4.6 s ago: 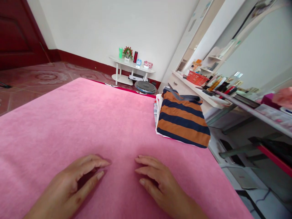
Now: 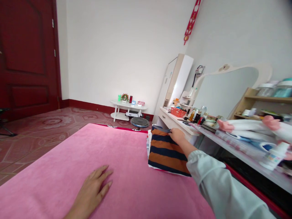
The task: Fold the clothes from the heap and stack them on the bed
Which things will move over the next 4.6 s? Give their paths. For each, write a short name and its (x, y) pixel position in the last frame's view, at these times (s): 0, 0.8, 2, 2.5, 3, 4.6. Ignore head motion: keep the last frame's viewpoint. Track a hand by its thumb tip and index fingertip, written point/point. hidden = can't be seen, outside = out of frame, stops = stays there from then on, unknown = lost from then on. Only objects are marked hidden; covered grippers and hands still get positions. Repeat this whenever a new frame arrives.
orange and navy striped shirt: (166, 152) hidden outside (25, 204) (80, 155) (94, 176)
light grey shirt: hidden (168, 150) (83, 173) (108, 156) (110, 141) (43, 181)
right hand: (170, 132)/(170, 133) (161, 145)/(158, 141) (92, 212)/outside (132, 178)/(133, 170) (133, 183)/(130, 177) unknown

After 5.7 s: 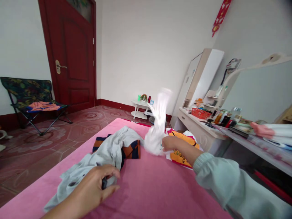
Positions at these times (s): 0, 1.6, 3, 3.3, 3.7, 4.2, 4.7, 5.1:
orange and navy striped shirt: (129, 150) (129, 150) (100, 177) (104, 151) (108, 156) stops
light grey shirt: (100, 159) (100, 159) hidden (89, 155) (87, 153) stops
white Popeye shirt: (156, 128) (115, 177) (110, 147) (114, 127) (114, 134) (120, 137) stops
orange printed shirt: (183, 152) (183, 152) (183, 152) (183, 152) (183, 152) (183, 152) (182, 146) (180, 141)
left hand: (115, 183)/(117, 180) (81, 184)/(62, 200) (92, 169)/(102, 149) (102, 144)/(100, 130) (103, 149)/(101, 138) (141, 149)/(141, 145) (138, 154)/(140, 151) (141, 151)/(142, 148)
right hand: (161, 120)/(163, 127) (154, 169)/(154, 167) (121, 133)/(123, 128) (129, 121)/(134, 114) (128, 144)/(131, 136) (136, 162)/(134, 155) unknown

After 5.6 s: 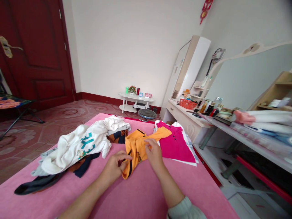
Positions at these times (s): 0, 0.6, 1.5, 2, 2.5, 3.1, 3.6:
orange printed shirt: (139, 146) (135, 135) (145, 175) (100, 107) (85, 132) stops
magenta shirt: (176, 145) (176, 145) (176, 145) (176, 145) (176, 145) (185, 144) (135, 148)
left hand: (128, 162)/(133, 161) (100, 134)/(101, 130) (134, 199)/(136, 199) (96, 90)/(101, 86) (99, 153)/(102, 139) (100, 153)/(103, 143) (103, 151)/(105, 142)
right hand: (146, 147)/(143, 142) (166, 139)/(167, 136) unknown

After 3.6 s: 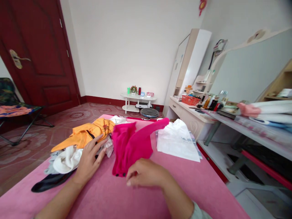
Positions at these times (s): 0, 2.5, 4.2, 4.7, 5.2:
magenta shirt: (133, 145) (129, 178) (136, 181) (103, 100) (78, 136)
left hand: (105, 149)/(107, 141) (111, 199)/(123, 182) outside (89, 85)/(81, 81) unknown
right hand: (132, 175)/(129, 174) (211, 131)/(214, 127) (151, 158)/(148, 153) (164, 137)/(164, 133) (176, 145)/(178, 142)

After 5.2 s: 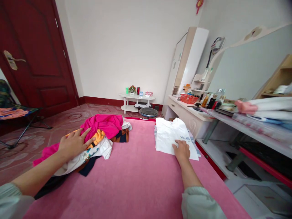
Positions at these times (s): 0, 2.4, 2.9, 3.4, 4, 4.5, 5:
white shirt with blue Chinese text: (174, 136) (125, 170) (117, 170) (113, 146) (114, 158) (104, 171) (128, 175)
right hand: (175, 144)/(177, 141) (131, 176)/(130, 161) (130, 156)/(134, 155) (177, 128)/(180, 129) (140, 179)/(138, 170) (152, 151)/(151, 152) unknown

